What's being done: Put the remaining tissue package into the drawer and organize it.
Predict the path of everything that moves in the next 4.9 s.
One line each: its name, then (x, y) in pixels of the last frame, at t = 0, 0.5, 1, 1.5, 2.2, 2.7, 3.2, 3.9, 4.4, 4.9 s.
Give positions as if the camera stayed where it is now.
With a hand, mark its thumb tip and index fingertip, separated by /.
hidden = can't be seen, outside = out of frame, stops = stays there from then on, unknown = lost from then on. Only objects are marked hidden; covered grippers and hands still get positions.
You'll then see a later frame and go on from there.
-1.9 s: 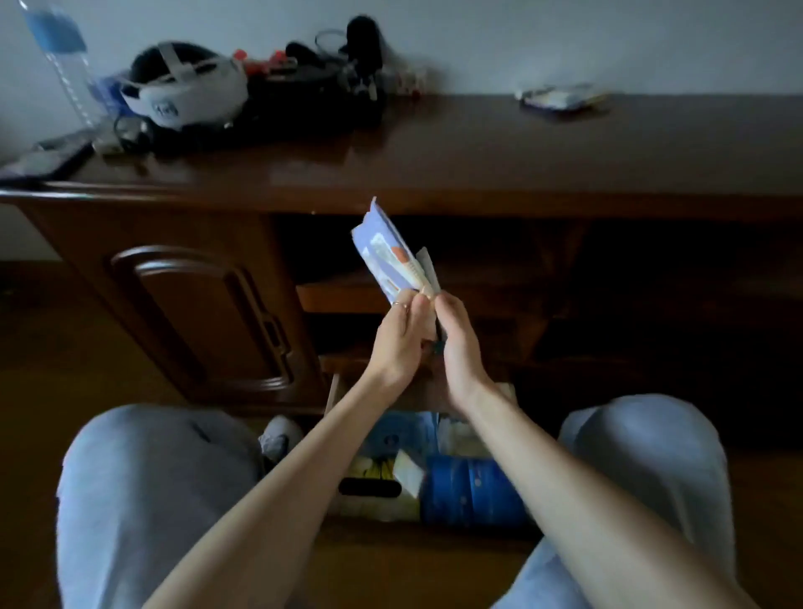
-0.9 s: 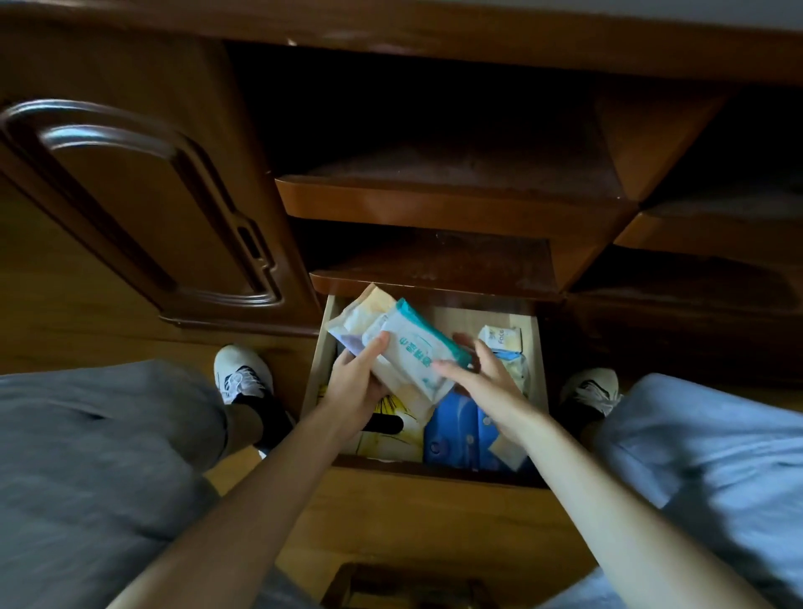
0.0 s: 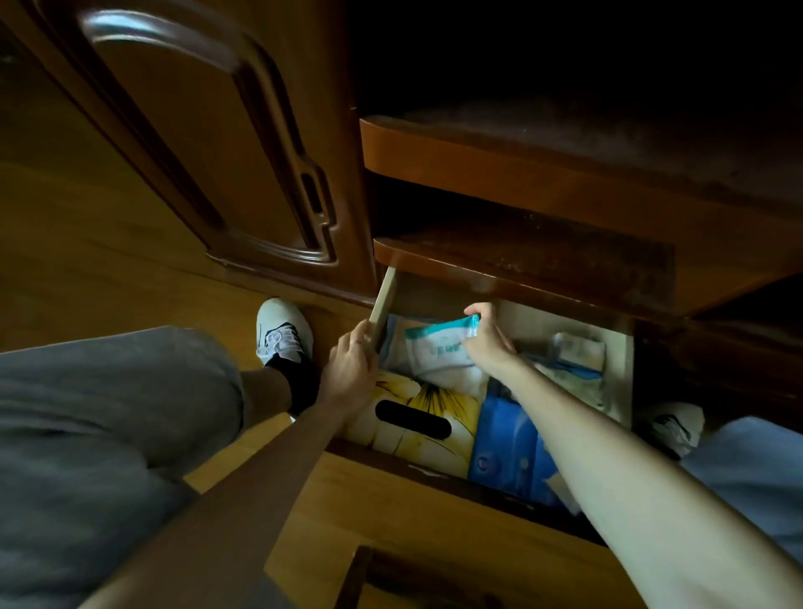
teal and white wipes pack: (442, 345) (421, 357) (430, 360) stops
purple and peach wipes pack: (412, 355) (391, 348) (465, 368) stops
small pale yellow tissue pack: (561, 492) (561, 492) (561, 492) (575, 496) (515, 336) (522, 335) (514, 335) (524, 335) stops
left hand: (370, 345)/(370, 320) (368, 350)/(358, 326) (367, 351)/(356, 327) (406, 365)/(382, 322) (424, 378)/(391, 331) (423, 377)/(392, 326) (423, 377)/(392, 328) (632, 55)/(663, 39) outside outside
right hand: (473, 339)/(467, 314) (434, 355)/(441, 336) (508, 368)/(504, 357) (572, 500)/(557, 465) (533, 341)/(532, 319) (543, 338)/(530, 324) (507, 339)/(524, 313) outside outside outside

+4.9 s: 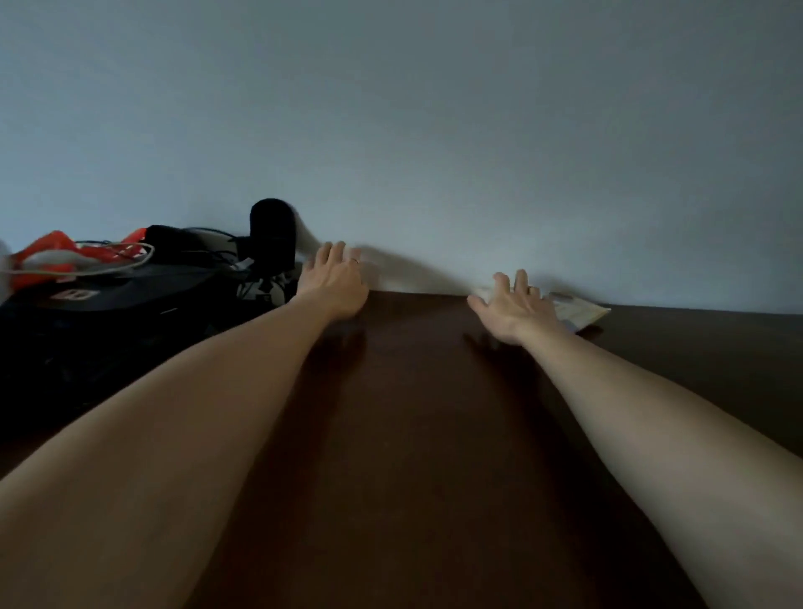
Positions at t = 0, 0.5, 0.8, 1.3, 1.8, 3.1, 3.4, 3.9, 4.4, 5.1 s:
small red and white tissue pack: (354, 300) (375, 319) (377, 455) outside hidden outside outside outside outside outside
small white and yellow tissue pack: (478, 319) (450, 337) (429, 461) outside outside outside outside hidden hidden hidden
left hand: (361, 275)/(353, 249) (379, 323)/(363, 315) (393, 442)/(350, 428) outside outside outside outside outside outside outside
right hand: (472, 295)/(497, 282) (445, 337)/(462, 341) (409, 496)/(430, 425) unknown

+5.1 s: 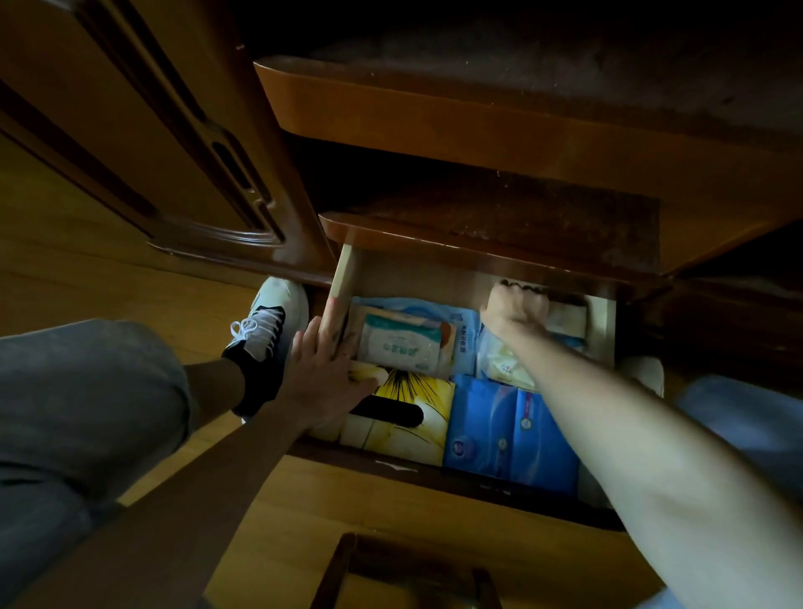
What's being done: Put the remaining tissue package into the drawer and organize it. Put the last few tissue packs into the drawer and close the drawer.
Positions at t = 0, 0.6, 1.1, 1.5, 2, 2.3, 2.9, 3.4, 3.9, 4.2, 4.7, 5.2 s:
small red and white tissue pack: (495, 314) (495, 321) (501, 306) (500, 309) (504, 309) (502, 309) (502, 309) (516, 309) stops
left hand: (380, 379)/(358, 314) (377, 380)/(358, 327) (377, 380)/(356, 332) (375, 381)/(351, 348) (378, 379)/(359, 316) (376, 379)/(358, 324) (372, 382)/(357, 315) outside outside unknown
right hand: (484, 308)/(501, 307) (483, 324)/(513, 315) (485, 303)/(522, 291) (490, 312)/(520, 308) (494, 322)/(518, 285) (514, 325)/(515, 287) (519, 331)/(526, 289) outside outside outside unknown

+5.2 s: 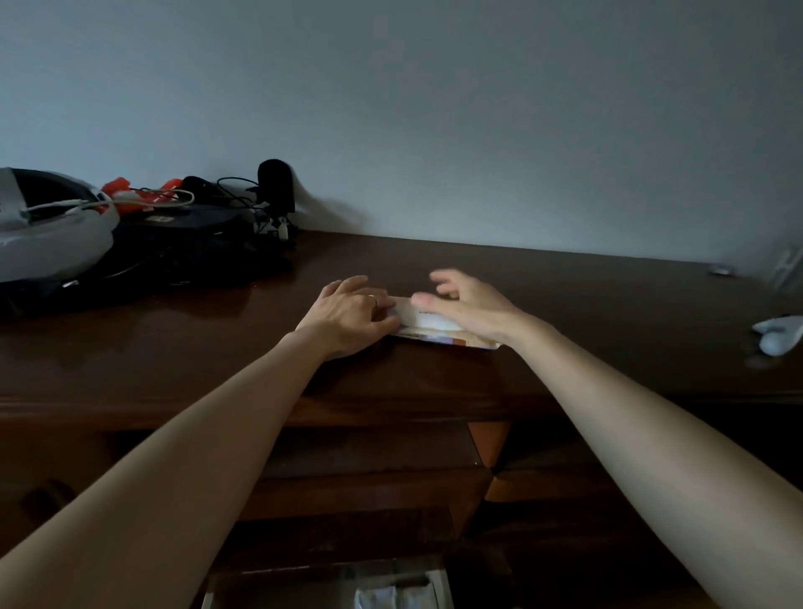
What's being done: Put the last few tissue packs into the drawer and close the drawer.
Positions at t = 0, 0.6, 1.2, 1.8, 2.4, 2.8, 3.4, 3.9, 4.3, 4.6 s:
purple and peach wipes pack with white lid: (433, 324) (357, 490) outside outside outside outside outside outside outside outside
left hand: (399, 317)/(395, 296) (290, 532)/(256, 490) outside outside outside outside outside outside outside outside
right hand: (414, 295)/(428, 273) (364, 545)/(392, 446) outside outside outside outside outside outside outside outside

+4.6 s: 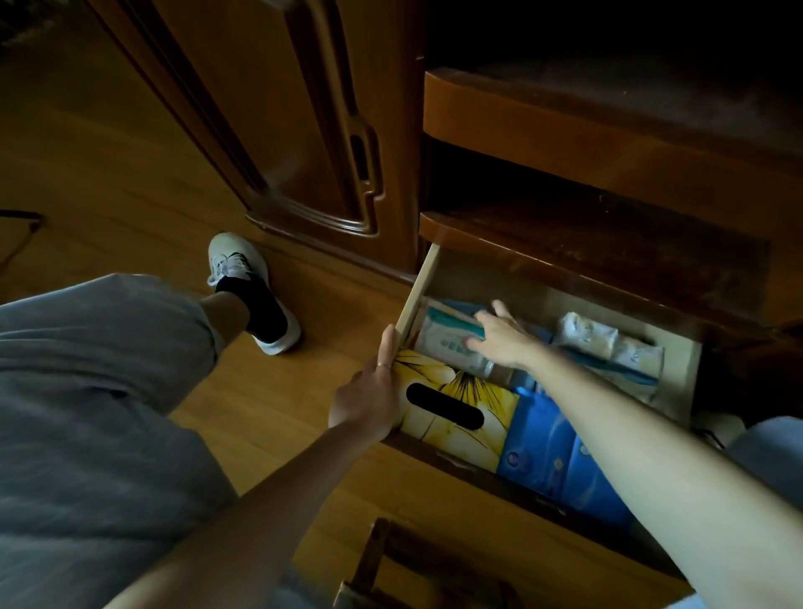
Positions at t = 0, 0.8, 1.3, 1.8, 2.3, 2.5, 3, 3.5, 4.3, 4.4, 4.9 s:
teal and white wipes pack: (449, 340) (447, 339) (454, 341) (453, 343) (461, 344) (466, 341) (466, 341) (466, 341) hidden hidden hidden
wooden drawer: (527, 396) (527, 396) (527, 396) (527, 396) (527, 396) (527, 396) (527, 396) (522, 392) (547, 327) (551, 319) (554, 309)
left hand: (387, 379)/(382, 321) (411, 376)/(388, 322) (413, 378)/(389, 322) (418, 375)/(390, 321) (418, 378)/(390, 324) (419, 377)/(391, 322) (408, 385)/(388, 342) (432, 469)/(443, 443) (469, 355)/(480, 318) (476, 337)/(464, 310) (446, 274)/(474, 286)
right hand: (465, 341)/(472, 323) (454, 344)/(468, 332) (461, 314)/(485, 300) (459, 314)/(483, 329) (490, 326)/(507, 343) (493, 315)/(519, 361) (506, 340)/(516, 326) (575, 546)/(573, 505) (610, 412)/(639, 388) (614, 392)/(644, 386) (701, 368)/(653, 357)

